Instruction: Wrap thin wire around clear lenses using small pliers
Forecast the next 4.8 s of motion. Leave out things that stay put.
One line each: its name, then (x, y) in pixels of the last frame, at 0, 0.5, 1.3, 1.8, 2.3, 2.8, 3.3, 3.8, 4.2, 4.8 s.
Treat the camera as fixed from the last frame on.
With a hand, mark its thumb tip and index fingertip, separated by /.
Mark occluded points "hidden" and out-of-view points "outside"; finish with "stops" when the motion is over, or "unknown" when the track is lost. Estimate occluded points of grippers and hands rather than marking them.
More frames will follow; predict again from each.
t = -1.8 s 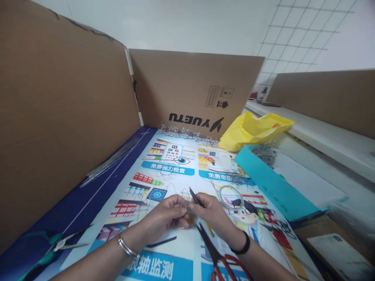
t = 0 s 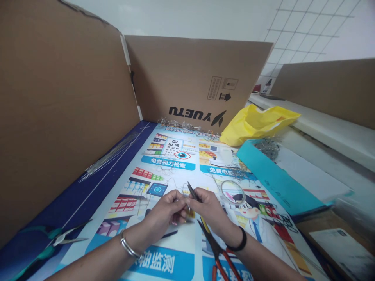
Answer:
small pliers with yellow handles: (195, 197) (198, 193) (195, 200) (199, 198) (192, 206) (200, 199) (200, 199) (199, 198) (198, 202) (201, 196)
left hand: (189, 198)/(182, 204) (186, 194)/(186, 206) (185, 196)/(184, 208) (178, 188)/(179, 200) (176, 189)/(178, 198) (182, 196)/(182, 204) (186, 200)/(186, 210) (186, 200)/(187, 209) (184, 200)/(187, 209) (186, 199)/(188, 214)
right hand: (187, 199)/(194, 204) (189, 195)/(193, 201) (188, 204)/(194, 208) (190, 198)/(199, 204) (179, 212)/(192, 211) (188, 202)/(200, 204) (190, 202)/(189, 204) (189, 202)/(191, 206) (189, 212)/(190, 212) (193, 203)/(193, 204)

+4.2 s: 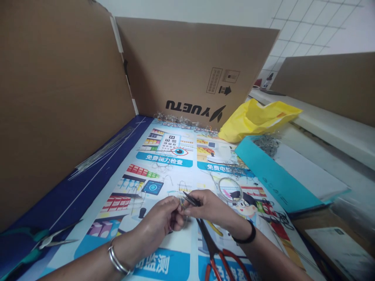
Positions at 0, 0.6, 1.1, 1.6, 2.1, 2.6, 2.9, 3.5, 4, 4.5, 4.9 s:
small pliers with yellow handles: (194, 202) (198, 195) (194, 198) (195, 198) (197, 193) (202, 189) (207, 184) (194, 199) stops
thin bent silver wire frame: (182, 210) (184, 208) (180, 208) (181, 216) (184, 207) (183, 199) (182, 197) (179, 200) stops
left hand: (180, 199)/(183, 209) (182, 198)/(184, 214) (185, 201)/(180, 211) (188, 209)/(182, 213) (186, 206)/(178, 208) (181, 195)/(174, 200) (179, 194)/(173, 198) (179, 194)/(173, 197) stops
right hand: (185, 212)/(186, 212) (189, 203)/(189, 204) (187, 208)/(186, 207) (188, 207)/(188, 208) (189, 197)/(189, 200) (194, 189)/(195, 187) (199, 183)/(197, 180) (187, 204)/(195, 200) (189, 202)/(197, 200) stops

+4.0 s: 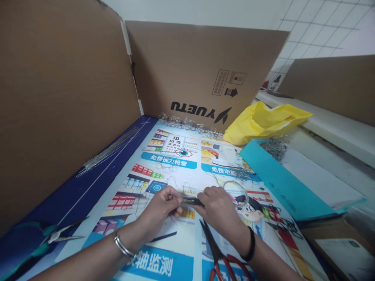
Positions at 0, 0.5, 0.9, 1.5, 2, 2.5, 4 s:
right hand: (193, 205)/(201, 203) (193, 207)/(201, 205) (193, 206)/(201, 206) (192, 207)/(201, 207) (194, 210)/(204, 214) (194, 212)/(207, 219) (195, 206)/(204, 206)

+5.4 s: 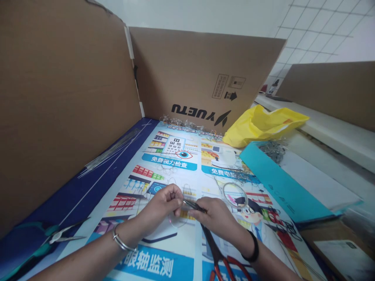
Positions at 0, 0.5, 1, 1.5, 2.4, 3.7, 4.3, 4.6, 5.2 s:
small pliers with yellow handles: (196, 207) (195, 208) (195, 212) (200, 203) (199, 203) (202, 209) (204, 200) (205, 197) (206, 173)
thin bent silver wire frame: (182, 206) (183, 209) (184, 210) (184, 207) (189, 210) (189, 212) (188, 205) (188, 203) (194, 181)
left hand: (185, 200)/(181, 201) (186, 202)/(182, 202) (188, 208)/(184, 206) (186, 202)/(180, 203) (191, 204)/(186, 211) (183, 208)/(185, 213) (183, 199)/(184, 201) (184, 194)/(185, 199) (193, 176)/(194, 180)
right hand: (189, 211)/(198, 217) (188, 213)/(194, 217) (190, 218)/(198, 215) (196, 206)/(204, 212) (191, 207)/(196, 213) (190, 210)/(194, 217) (193, 202)/(195, 206) (195, 201)/(196, 203) (195, 179)/(196, 179)

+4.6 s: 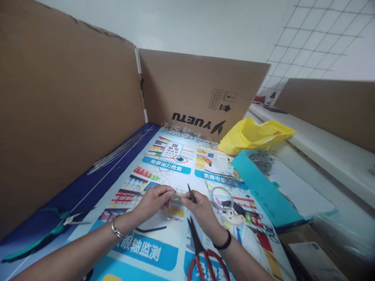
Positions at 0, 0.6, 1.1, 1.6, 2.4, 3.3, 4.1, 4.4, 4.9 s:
small pliers with yellow handles: (192, 196) (193, 176) (186, 180) (190, 186) (188, 187) (183, 190) (190, 188) (188, 192) (184, 187)
thin bent silver wire frame: (177, 201) (182, 182) (176, 187) (176, 194) (177, 194) (175, 200) (162, 184) (161, 183) (158, 182)
left hand: (174, 193)/(175, 197) (182, 177)/(182, 181) (176, 184)/(178, 185) (174, 189)/(170, 191) (176, 193)/(175, 193) (177, 196)/(171, 199) (159, 175)/(156, 180) (156, 173)/(154, 178) (155, 173)/(153, 177)
right hand: (183, 199)/(184, 201) (184, 180)/(184, 180) (179, 183)/(180, 185) (181, 189)/(183, 193) (180, 189)/(183, 192) (175, 194)/(179, 198) (184, 191)/(190, 193) (185, 195)/(194, 196) (179, 189)/(188, 190)

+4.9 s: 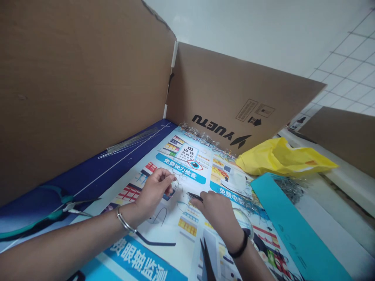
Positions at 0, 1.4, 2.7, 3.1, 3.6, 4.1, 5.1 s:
thin bent silver wire frame: (178, 187) (181, 205) stops
left hand: (176, 176)/(172, 180) (186, 193)/(180, 197) (185, 194)/(177, 199) (185, 194)/(177, 200) (185, 195)/(178, 201) (188, 200)/(180, 201) (183, 198)/(179, 198)
right hand: (194, 200)/(203, 203) (192, 198)/(198, 201) (199, 206)/(207, 211) (198, 207)/(207, 209) (198, 209)/(205, 205) (200, 203)/(207, 209) (200, 203)/(204, 211)

